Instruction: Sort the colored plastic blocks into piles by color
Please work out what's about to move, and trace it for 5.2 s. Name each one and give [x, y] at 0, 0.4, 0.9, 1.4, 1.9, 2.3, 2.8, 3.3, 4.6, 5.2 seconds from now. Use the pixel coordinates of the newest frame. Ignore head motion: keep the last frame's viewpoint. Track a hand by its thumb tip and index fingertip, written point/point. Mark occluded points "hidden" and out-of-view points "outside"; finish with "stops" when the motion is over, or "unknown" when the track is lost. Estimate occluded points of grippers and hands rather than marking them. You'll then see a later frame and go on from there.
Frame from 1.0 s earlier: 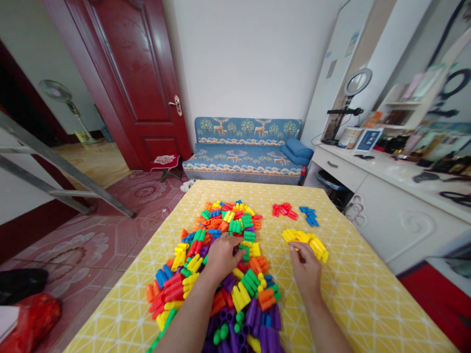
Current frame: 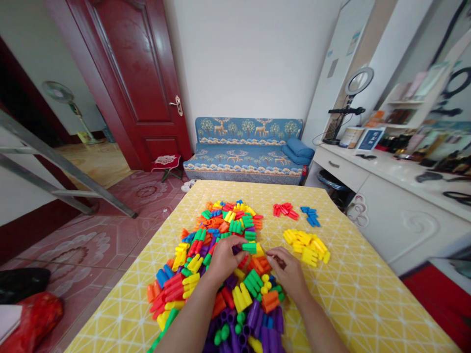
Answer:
green plastic block: [249, 248] [256, 255] [261, 253] [280, 243] [346, 243] stops
purple plastic block: hidden hidden hidden hidden hidden hidden [238, 251] [238, 248] [250, 257] [303, 269]
left hand: [244, 254]/[249, 245] [253, 259]/[256, 253] [250, 255]/[254, 255] [248, 252]/[253, 252] [248, 251]/[253, 252] [249, 251]/[253, 251] [240, 254]/[250, 251] [240, 252]/[248, 244] [254, 259]/[251, 255] [247, 247]/[247, 252]
right hand: [269, 257]/[265, 256] [259, 261]/[255, 251] [263, 258]/[261, 249] [283, 248]/[286, 241] [347, 243]/[347, 239] [348, 251]/[345, 246] [295, 249]/[291, 241] [265, 260]/[260, 253] [254, 264]/[254, 251] [302, 261]/[299, 261]

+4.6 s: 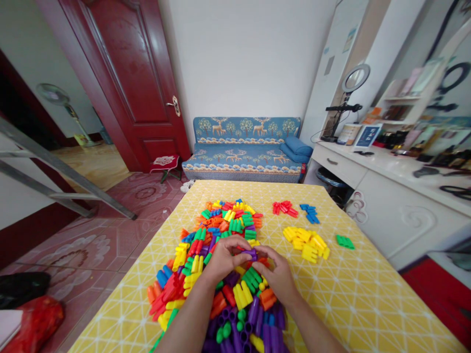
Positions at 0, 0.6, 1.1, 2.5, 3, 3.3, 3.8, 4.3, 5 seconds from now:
purple plastic block: [250, 255] [303, 266] [306, 282] stops
red plastic block: [246, 253] [246, 253] [246, 253] [246, 253] [245, 254] [250, 247] [251, 250] [284, 213] [281, 210]
left hand: [254, 257]/[252, 253] [247, 245]/[247, 250] [243, 248]/[246, 247] [245, 260]/[253, 249] [244, 261]/[250, 248] [246, 250]/[248, 240] [245, 247]/[249, 241] stops
right hand: [255, 262]/[254, 249] [302, 258]/[299, 258] [302, 269]/[299, 269] [262, 261]/[252, 255] [261, 260]/[255, 248] [262, 262]/[257, 245] [260, 262]/[251, 254] [285, 220]/[281, 213] [282, 220]/[282, 221]

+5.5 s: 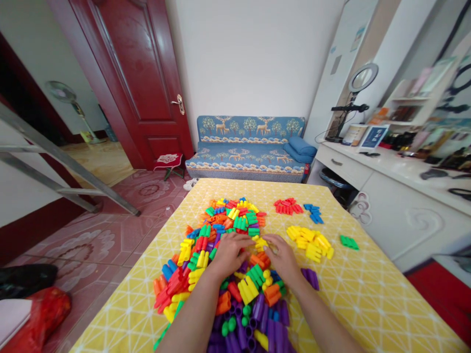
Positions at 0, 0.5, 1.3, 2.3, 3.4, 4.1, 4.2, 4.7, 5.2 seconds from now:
purple plastic block: [311, 277] [311, 277] [311, 277] [311, 277] [297, 277] [317, 270] [318, 271] [323, 277] [323, 277]
yellow plastic block: [261, 244] [257, 242] [257, 241] [320, 246] hidden hidden hidden hidden hidden
green plastic block: hidden hidden hidden [237, 240] [233, 237] [234, 240] [236, 240] [252, 237] [269, 240]
left hand: [248, 252]/[256, 243] [250, 251]/[256, 249] [250, 251]/[254, 248] [241, 238]/[246, 236] [234, 237]/[236, 230] [235, 242]/[237, 234] [235, 244]/[237, 232] [250, 244]/[250, 236] [257, 252]/[257, 241]
right hand: [265, 245]/[261, 238] [261, 252]/[257, 245] [260, 253]/[258, 238] [318, 245]/[316, 241] [295, 262]/[293, 252] [305, 269]/[302, 264] [290, 262]/[288, 259] [256, 253]/[256, 234] [275, 241]/[274, 233]

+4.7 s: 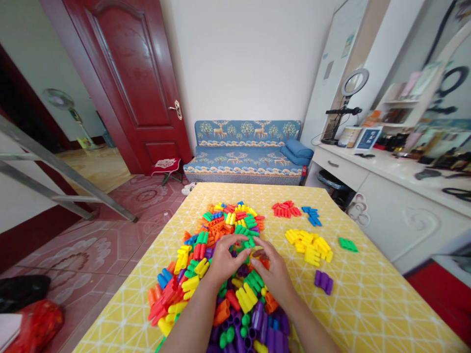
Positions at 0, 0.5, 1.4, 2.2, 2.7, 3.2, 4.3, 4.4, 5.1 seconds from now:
green plastic block: [249, 242] [266, 245] [352, 256] [352, 252] stops
green plastic block: [253, 237] [253, 237] [253, 237] [253, 237] [253, 240] [320, 224] [337, 243] stops
green plastic block: hidden [244, 254] [244, 254] [242, 255] [243, 255] [243, 254] [247, 247] [250, 245] [255, 251]
left hand: [248, 250]/[248, 241] [256, 258]/[255, 246] [245, 249]/[250, 248] [245, 262]/[252, 249] [245, 261]/[251, 247] [247, 262]/[250, 247] [243, 252]/[248, 240] [244, 250]/[247, 241] [251, 254]/[252, 253]
right hand: [255, 259]/[254, 239] [273, 246]/[272, 238] [346, 252]/[347, 258] [277, 249]/[271, 240] [256, 249]/[250, 245] [322, 229]/[324, 226] [338, 237]/[336, 230] [312, 234]/[307, 229] [254, 253]/[255, 240]

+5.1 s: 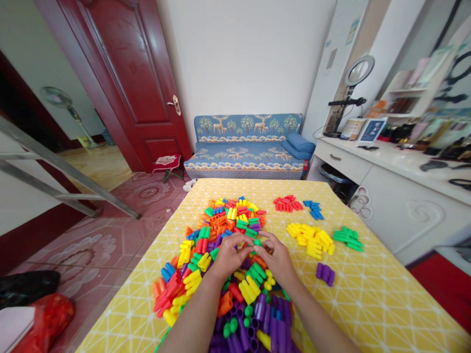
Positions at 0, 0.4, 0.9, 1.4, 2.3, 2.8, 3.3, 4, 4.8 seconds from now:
green plastic block: [257, 244] [260, 247] [365, 240] [363, 245] [369, 248] stops
green plastic block: [205, 232] [205, 232] [205, 231] [205, 230] [239, 232] [254, 249] [293, 229] [353, 248] [352, 249]
left hand: [253, 248]/[254, 247] [252, 246]/[253, 247] [220, 230]/[210, 217] [222, 236]/[221, 223] [234, 237]/[242, 226] [247, 247]/[253, 242] [246, 240]/[247, 236] [237, 235]/[241, 233] [242, 239]/[247, 231]
right hand: [256, 247]/[257, 234] [262, 243]/[263, 239] [360, 240]/[368, 233] [351, 244]/[351, 230] [340, 238]/[339, 231] [254, 255]/[253, 240] [295, 235]/[296, 228] [351, 249]/[357, 247] [325, 241]/[319, 235]

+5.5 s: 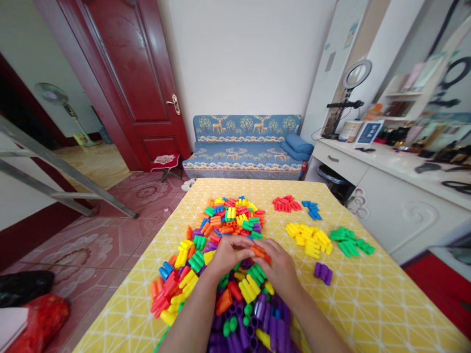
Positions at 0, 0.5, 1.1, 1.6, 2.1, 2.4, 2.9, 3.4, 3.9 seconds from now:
orange plastic block: [258, 252] [260, 251] [294, 234] [321, 240] [316, 244] [332, 242] [320, 227] [304, 225] [374, 279]
pile of yellow blocks: [309, 238] [309, 238] [309, 238] [309, 238] [309, 238] [309, 238] [306, 237] [294, 235] [296, 234]
left hand: [256, 253]/[255, 247] [255, 251]/[257, 248] [244, 238]/[247, 240] stops
right hand: [256, 255]/[252, 242] [257, 254]/[254, 244] [292, 237]/[294, 229] [323, 239]/[322, 238] [317, 241]/[316, 241] [332, 239]/[332, 239] [320, 227]/[322, 225] [306, 225]/[306, 221] [369, 284]/[371, 272]

